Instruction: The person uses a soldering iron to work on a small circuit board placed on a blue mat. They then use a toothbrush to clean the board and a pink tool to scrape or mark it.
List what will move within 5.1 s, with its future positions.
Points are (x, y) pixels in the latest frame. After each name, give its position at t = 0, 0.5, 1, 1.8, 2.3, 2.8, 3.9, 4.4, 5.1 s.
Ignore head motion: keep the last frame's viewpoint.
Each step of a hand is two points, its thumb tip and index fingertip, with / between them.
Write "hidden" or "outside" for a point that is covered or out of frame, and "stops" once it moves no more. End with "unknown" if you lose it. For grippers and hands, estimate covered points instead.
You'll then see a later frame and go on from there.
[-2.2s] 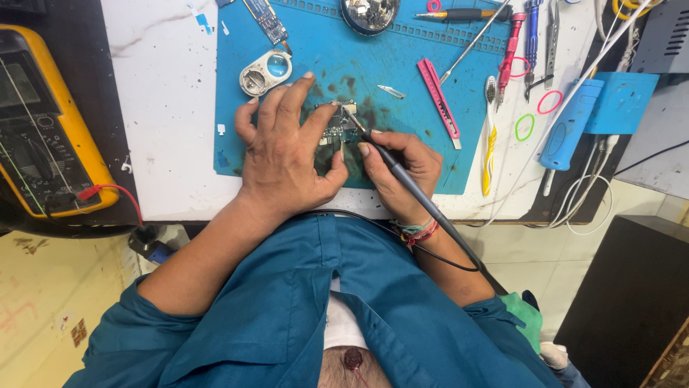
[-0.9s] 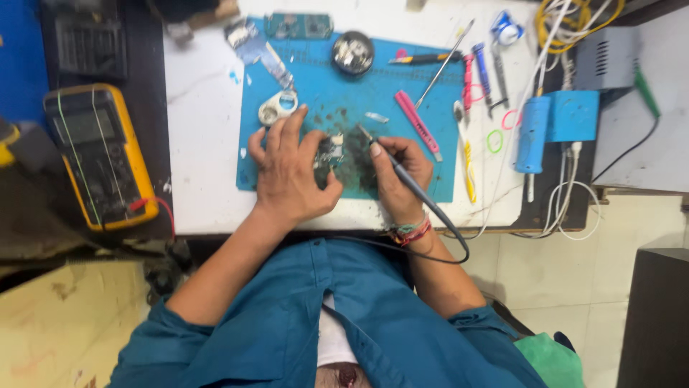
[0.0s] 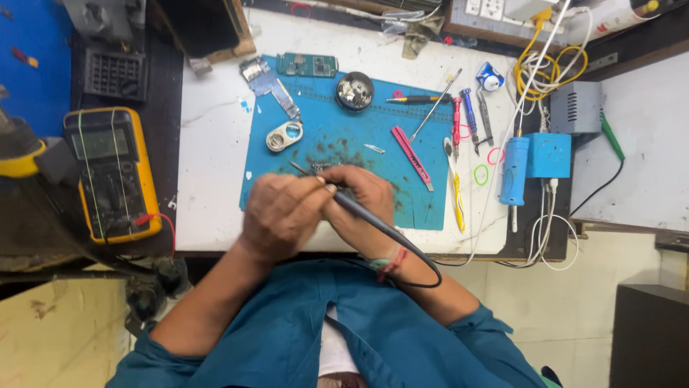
grey soldering iron: (353, 206) (191, 125) (44, 40) hidden hidden hidden hidden hidden hidden
small square circuit board: (321, 169) (321, 169) (321, 169) (321, 169) (321, 169) (321, 169) (337, 186) (341, 187) (344, 190)
yellow and white toothbrush: (454, 184) (454, 184) (454, 184) (454, 184) (454, 184) (455, 187) (388, 197) (375, 196) (387, 192)
left hand: (324, 202)/(330, 187) (196, 103)/(186, 89) (90, 28)/(77, 16) (109, 19)/(104, 39) (120, 17)/(112, 32) (130, 160)/(152, 142) (345, 211)/(327, 173) (343, 212)/(333, 175) (344, 212)/(335, 174)
right hand: (322, 193)/(324, 178) (317, 191)/(329, 149) (365, 197)/(374, 185) (364, 194)/(369, 187) (365, 195)/(370, 188) (447, 182)/(461, 171) (379, 197)/(394, 195) (371, 195)/(393, 193) (375, 193)/(396, 192)

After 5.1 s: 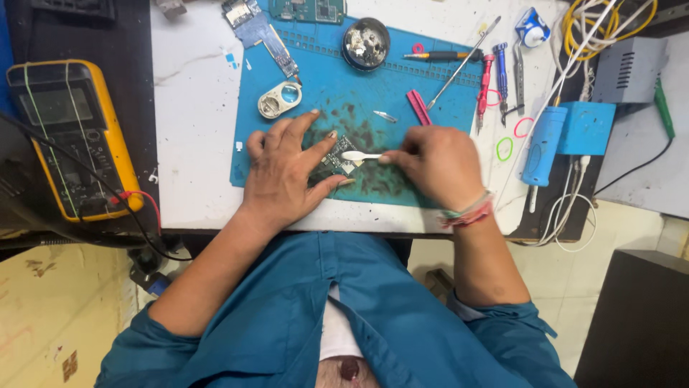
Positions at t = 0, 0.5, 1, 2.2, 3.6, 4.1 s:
yellow and white toothbrush: (394, 158) (393, 155) (382, 161) (382, 150) (404, 140) (377, 163)
right hand: (379, 160)/(404, 158) (377, 153)/(402, 155) (370, 159)/(394, 161) (377, 153)/(402, 144) (390, 144)/(414, 139) (371, 163)/(395, 155)

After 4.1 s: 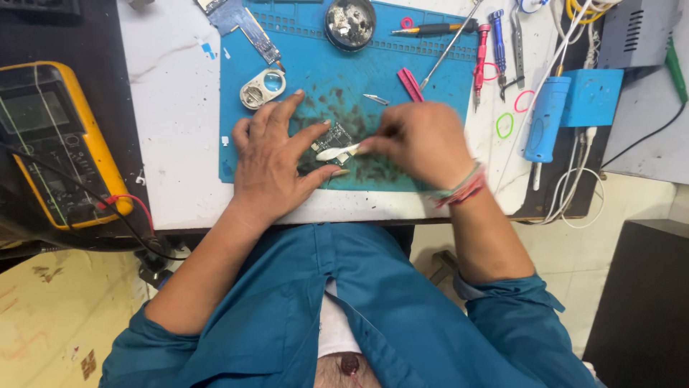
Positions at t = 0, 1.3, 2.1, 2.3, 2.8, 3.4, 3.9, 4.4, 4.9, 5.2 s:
yellow and white toothbrush: (369, 144) (363, 146) (373, 153) (393, 144) (390, 155) (389, 149) (391, 151) (374, 142) (368, 139) (368, 141)
right hand: (363, 146)/(388, 136) (352, 152)/(381, 152) (364, 150)/(390, 151) (371, 148)/(401, 149) (370, 159)/(398, 158) (378, 147)/(406, 151) (375, 150)/(401, 152) (370, 145)/(395, 139) (366, 141)/(393, 135) (363, 141)/(390, 135)

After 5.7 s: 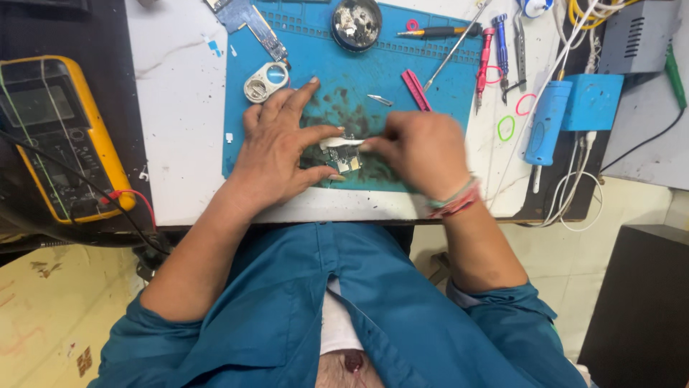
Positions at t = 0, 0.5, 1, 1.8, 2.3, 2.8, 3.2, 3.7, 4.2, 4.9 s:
yellow and white toothbrush: (374, 142) (391, 153) (403, 155) (375, 144) (371, 147) (377, 146) (377, 151) (375, 149) (379, 145) (392, 158)
right hand: (364, 149)/(392, 144) (375, 159)/(401, 151) (382, 161)/(410, 153) (364, 148)/(393, 143) (365, 147)/(393, 141) (365, 148)/(393, 145) (367, 152)/(398, 149) (369, 147)/(397, 143) (370, 152)/(396, 146) (376, 164)/(403, 160)

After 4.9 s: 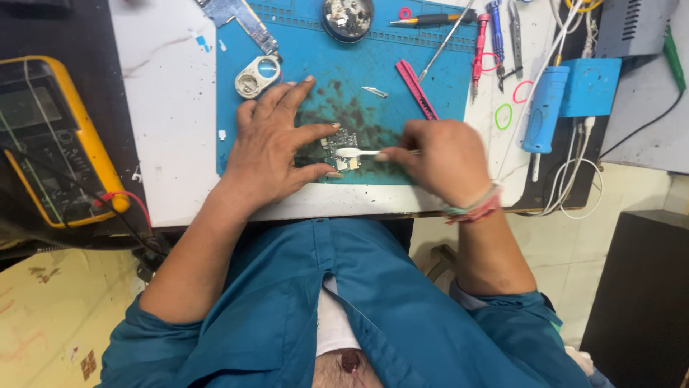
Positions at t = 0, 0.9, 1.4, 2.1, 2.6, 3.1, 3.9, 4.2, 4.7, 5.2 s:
yellow and white toothbrush: (390, 153) (383, 156) (391, 162) (387, 147) (381, 154) (389, 147) (368, 152) (362, 151) (374, 149) (373, 150)
silver double-lens magnifier loupe: (257, 77) (257, 77) (257, 77) (257, 77) (257, 77) (257, 77) (257, 77) (257, 77) (257, 77) (247, 57)
right hand: (374, 160)/(401, 155) (369, 157)/(398, 154) (375, 157)/(405, 158) (381, 151)/(407, 154) (370, 152)/(399, 152) (375, 150)/(404, 148) (370, 150)/(399, 145) (365, 149)/(393, 142) (371, 148)/(399, 146) (368, 152)/(395, 150)

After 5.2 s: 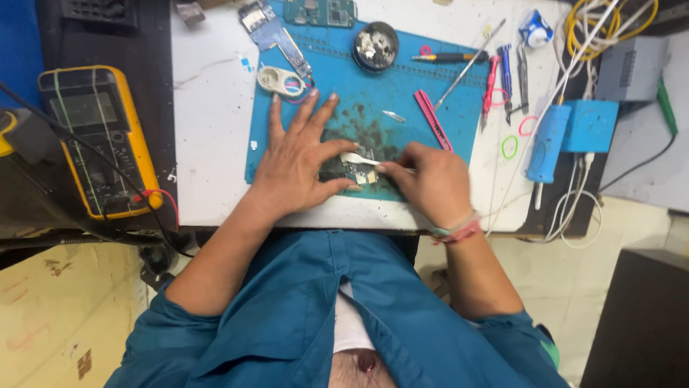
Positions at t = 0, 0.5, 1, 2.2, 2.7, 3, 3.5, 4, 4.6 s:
yellow and white toothbrush: (391, 166) (397, 165) (390, 177) (453, 137) (443, 137) stops
flat pink blade tool: (434, 122) (434, 122) (434, 122) (434, 122) (408, 135) (450, 133) (407, 184) (384, 196) (385, 195)
right hand: (381, 171)/(406, 171) (384, 167)/(410, 168) (375, 175)/(402, 176) (417, 156)/(435, 142) (409, 164)/(419, 150) (426, 144)/(426, 143) (380, 164)/(380, 152) (360, 176)/(360, 166) (362, 176)/(362, 167)

